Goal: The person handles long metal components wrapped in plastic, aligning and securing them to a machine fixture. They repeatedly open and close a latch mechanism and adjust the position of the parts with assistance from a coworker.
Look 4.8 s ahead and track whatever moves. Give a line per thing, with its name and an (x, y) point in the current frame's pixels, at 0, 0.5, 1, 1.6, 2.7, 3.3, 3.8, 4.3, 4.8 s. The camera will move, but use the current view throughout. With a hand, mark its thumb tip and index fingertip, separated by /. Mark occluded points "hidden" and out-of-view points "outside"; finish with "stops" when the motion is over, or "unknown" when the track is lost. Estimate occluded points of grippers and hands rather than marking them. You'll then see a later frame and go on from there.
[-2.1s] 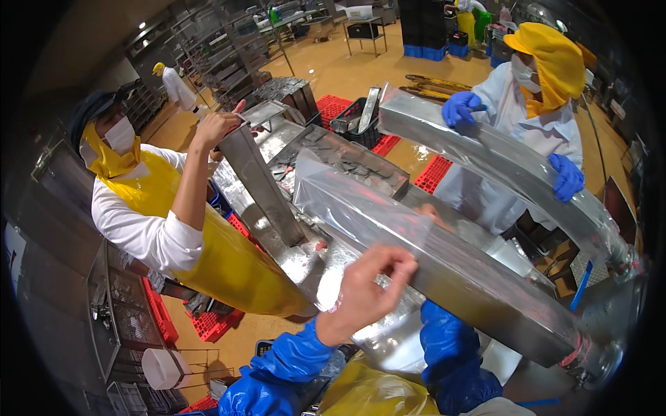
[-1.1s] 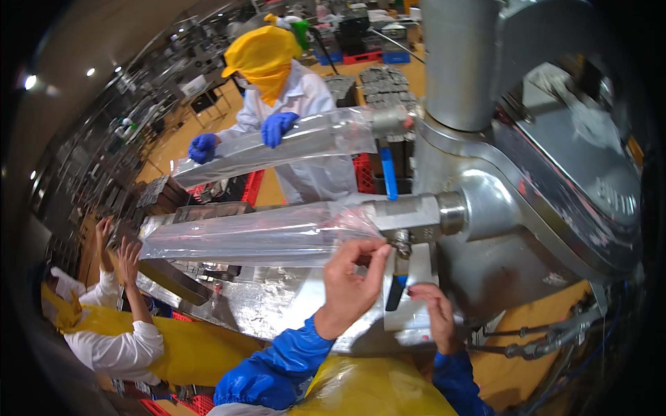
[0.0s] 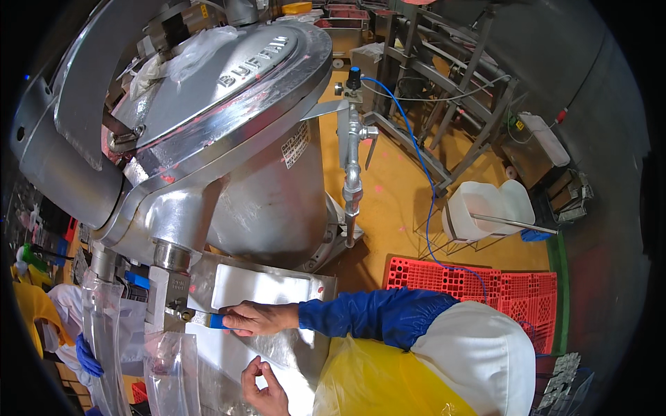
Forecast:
blue valve lever: (216, 321) (238, 317) stops
clear plastic bag: hidden (308, 334) (308, 377) (303, 390) (272, 384) (260, 379) (262, 383) (258, 375) (248, 374)
left hand: (265, 367)/(259, 362) (293, 367)/(287, 361) (312, 404)/(305, 404) (303, 408)/(297, 407) (283, 405)/(296, 402) (276, 383)/(283, 392) (260, 402)/(250, 397) (268, 396)/(269, 395) (250, 395)/(261, 400)
right hand: (224, 322)/(232, 333) (323, 314)/(329, 312) (297, 378)/(294, 372) (305, 381)/(300, 377) (287, 383)/(286, 380) (278, 377)/(275, 372) (270, 365)/(258, 362) (270, 357)/(264, 353) (260, 344)/(267, 351)

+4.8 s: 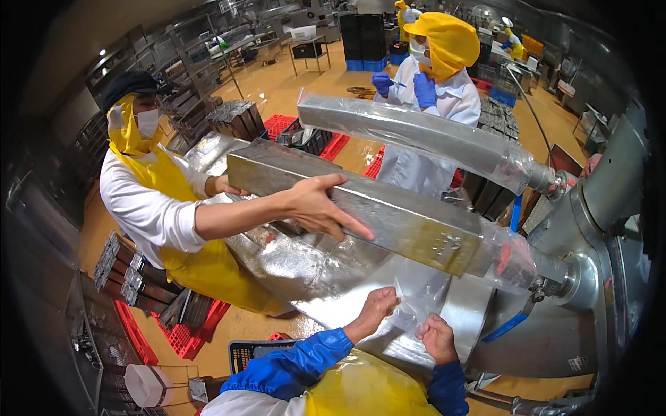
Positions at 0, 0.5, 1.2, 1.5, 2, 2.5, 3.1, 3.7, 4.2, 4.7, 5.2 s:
blue valve lever: (506, 327) (503, 323) (487, 313) (477, 307) (474, 306) (489, 319) (501, 326) stops
clear plastic bag: (416, 300) (425, 303) (426, 300) (390, 286) (397, 279) (403, 273) (414, 292) (396, 314) (306, 267) (259, 184) (296, 212)
left hand: (399, 297)/(390, 306) (438, 289)/(432, 276) (438, 286)/(432, 278) (392, 258)/(384, 253) (387, 272)/(379, 253) (383, 274)/(376, 255) (425, 309)/(422, 288) (400, 318)/(399, 305) (268, 235)/(274, 239) (246, 168)/(246, 173) (355, 240)/(355, 222)
right hand: (438, 316)/(430, 321) (505, 314)/(501, 308) (512, 308)/(497, 307) (519, 307)/(503, 301) (525, 303)/(511, 294) (512, 304)/(510, 305) (534, 314)/(509, 295) (408, 320)/(408, 317) (317, 228)/(317, 235) (279, 157)/(274, 162) (377, 198)/(374, 204)

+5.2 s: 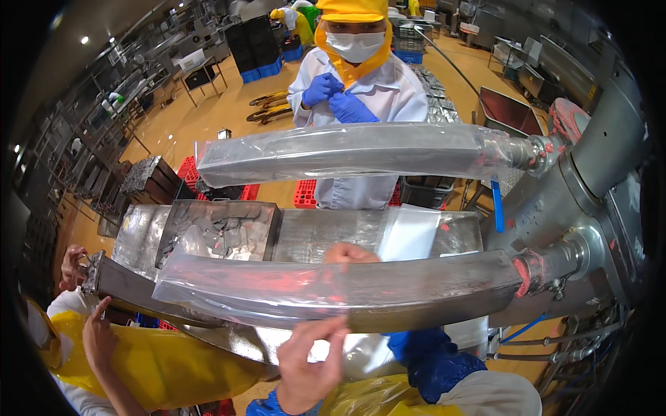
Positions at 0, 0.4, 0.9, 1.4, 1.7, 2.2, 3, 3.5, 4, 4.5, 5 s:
clear plastic bag: (250, 289) (292, 283) (350, 288) (360, 286) (365, 282) (386, 279) (371, 294) (415, 280) stops
left hand: (347, 339)/(339, 323) (303, 320)/(302, 281) (375, 299)/(391, 279) (439, 295)/(455, 273) (443, 297)/(459, 270) (460, 294)/(479, 269) (477, 287)/(489, 265) (577, 362)/(593, 310) (569, 373)/(590, 327) (399, 402)/(392, 395) (354, 404)/(344, 398)
right hand: (343, 262)/(341, 269) (417, 267)/(414, 267) (409, 347)/(417, 324) (402, 346)/(421, 319) (400, 341)/(420, 316) (401, 341)/(419, 316) (408, 344)/(415, 321) (410, 342)/(420, 316) (407, 342)/(418, 316) (412, 337)/(418, 320) (373, 360)/(374, 351)

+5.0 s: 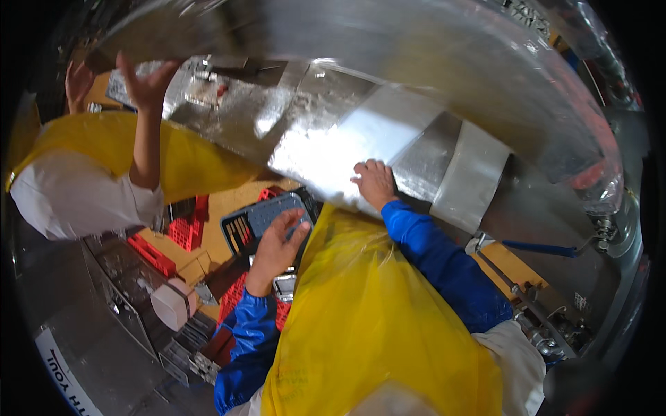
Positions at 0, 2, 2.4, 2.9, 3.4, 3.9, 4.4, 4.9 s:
blue valve lever: (539, 249) (539, 249) (539, 249) (543, 248) (541, 246) (535, 237) (531, 232) (544, 243)
clear plastic bag: hidden (393, 163) (398, 160) (425, 156) (420, 155) (393, 115) (416, 137) (423, 138)
left hand: (305, 226)/(299, 214) (375, 175)/(374, 175) (398, 186)/(381, 190) (477, 175)/(464, 158) (470, 165)/(450, 160) (372, 116)/(347, 77) (398, 142)/(380, 100) (421, 151)/(410, 111)
right hand: (352, 182)/(357, 171) (440, 198)/(450, 193) (463, 193)/(451, 198) (553, 248)/(543, 219) (566, 237)/(544, 226) (581, 241)/(570, 217) (565, 224)/(559, 208) (552, 216)/(554, 203)

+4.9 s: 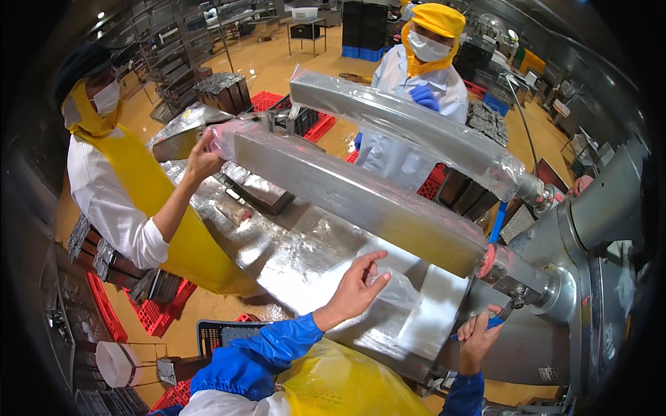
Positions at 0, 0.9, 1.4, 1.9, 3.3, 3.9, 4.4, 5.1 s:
clear plastic bag: (393, 288) (355, 296) (270, 225) (253, 161) (361, 218) stops
clear plastic bag: hidden hidden hidden hidden hidden (324, 298) (407, 295) (380, 300)
left hand: (389, 280)/(386, 257) (343, 315)/(341, 309) (230, 197)/(237, 198) (247, 155)/(245, 156) (467, 336)/(478, 326) (321, 320)/(304, 309) (390, 302)/(393, 294) (374, 308)/(360, 314)
right hand: (486, 313)/(489, 306) (370, 291)/(369, 292) (286, 192)/(279, 198) (280, 136)/(275, 144) (420, 339)/(411, 336) (324, 290)/(330, 295) (445, 294)/(433, 298) (370, 317)/(376, 312)

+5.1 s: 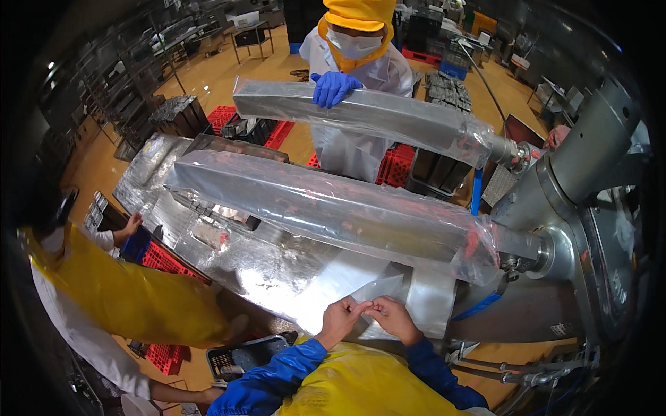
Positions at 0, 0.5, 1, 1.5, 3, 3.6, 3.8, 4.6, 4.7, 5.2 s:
blue valve lever: (478, 307) (478, 307) (478, 307) (478, 307) (483, 307) (481, 305) (483, 304) (485, 299) (487, 304) (455, 304)
clear plastic bag: (373, 294) (372, 304) (371, 307) (353, 280) (396, 278) (413, 287) (413, 284) (421, 294) (422, 289) (419, 287)
left hand: (368, 304)/(356, 313) (360, 317)/(360, 309) (350, 313)/(346, 308) (329, 278)/(328, 284) (401, 284)/(382, 246) (437, 306)/(426, 264) (433, 300)/(417, 263) (441, 300)/(430, 274) (440, 297)/(433, 269) (418, 295)/(411, 269)
right hand: (367, 313)/(372, 307) (375, 314)/(378, 309) (393, 300)/(398, 296) (374, 299)/(377, 294) (499, 291)/(490, 286) (498, 290)/(487, 287) (498, 290)/(488, 286) (485, 292)/(487, 284) (492, 287)/(493, 279) (494, 288)/(480, 288)

